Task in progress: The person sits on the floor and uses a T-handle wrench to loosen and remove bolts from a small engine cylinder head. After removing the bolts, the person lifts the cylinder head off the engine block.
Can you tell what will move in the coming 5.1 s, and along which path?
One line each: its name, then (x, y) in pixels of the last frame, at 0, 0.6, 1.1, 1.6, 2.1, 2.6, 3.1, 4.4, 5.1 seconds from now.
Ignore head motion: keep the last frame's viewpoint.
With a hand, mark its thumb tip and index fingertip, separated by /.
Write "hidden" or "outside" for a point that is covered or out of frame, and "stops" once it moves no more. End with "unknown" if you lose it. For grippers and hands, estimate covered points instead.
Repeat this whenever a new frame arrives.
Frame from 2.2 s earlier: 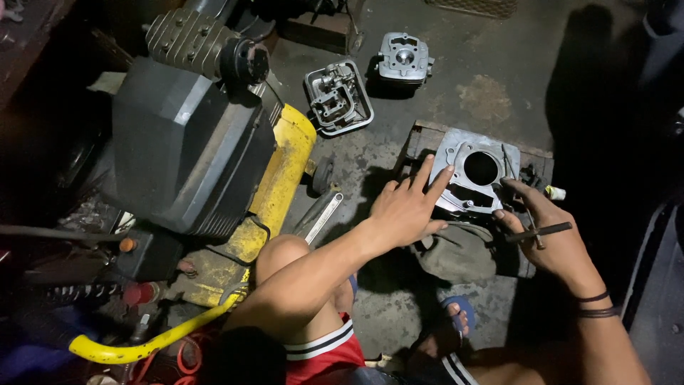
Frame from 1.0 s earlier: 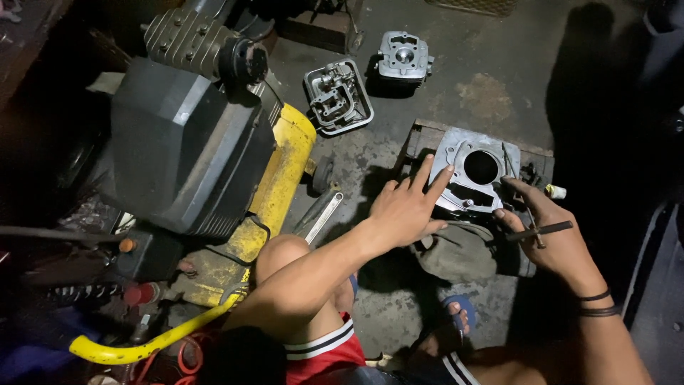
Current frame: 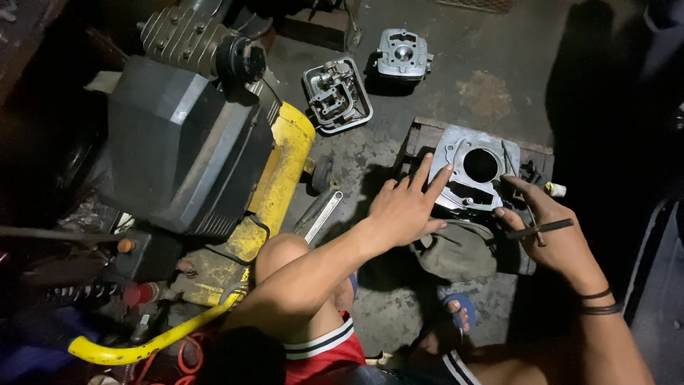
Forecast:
T-handle wrench: (528, 204) (528, 205) (527, 204) (528, 204) (528, 204) (527, 204) (527, 204) (542, 204) (538, 203)
right hand: (500, 216)/(510, 177) (501, 216)/(510, 177) (501, 216)/(509, 178) (500, 217)/(509, 178) (501, 216)/(510, 177) (501, 217)/(510, 177) (500, 217)/(511, 177) (517, 214)/(528, 176) (513, 217)/(527, 178)

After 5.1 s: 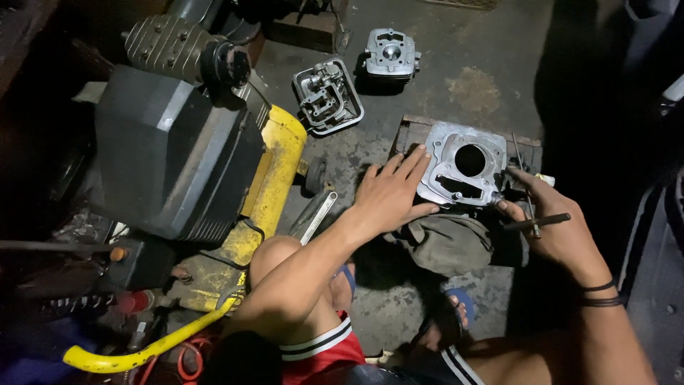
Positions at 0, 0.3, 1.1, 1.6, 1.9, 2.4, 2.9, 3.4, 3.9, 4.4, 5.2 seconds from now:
right hand: (504, 210)/(516, 171) (499, 214)/(507, 176) (503, 205)/(514, 166) (516, 197)/(517, 166) (512, 197)/(513, 165) stops

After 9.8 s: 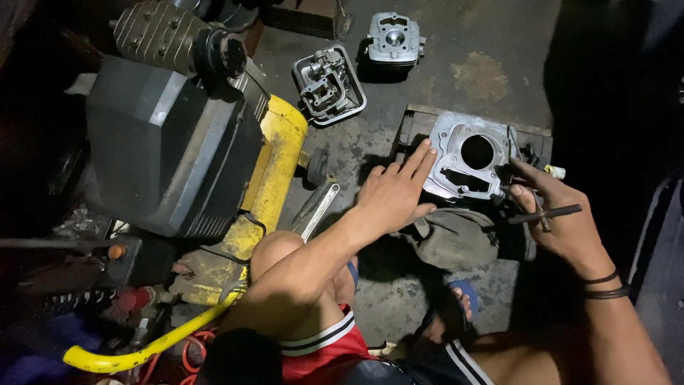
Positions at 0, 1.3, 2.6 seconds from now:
T-handle wrench: (533, 190) (570, 194) (577, 215)
thin metal cylinder gasket: (471, 158) (468, 159) (452, 159)
left hand: (430, 207)/(428, 149) (445, 207)/(449, 158) (443, 204)/(446, 166)
right hand: (515, 193)/(519, 162) (573, 186)/(553, 194) (591, 193)/(577, 219)

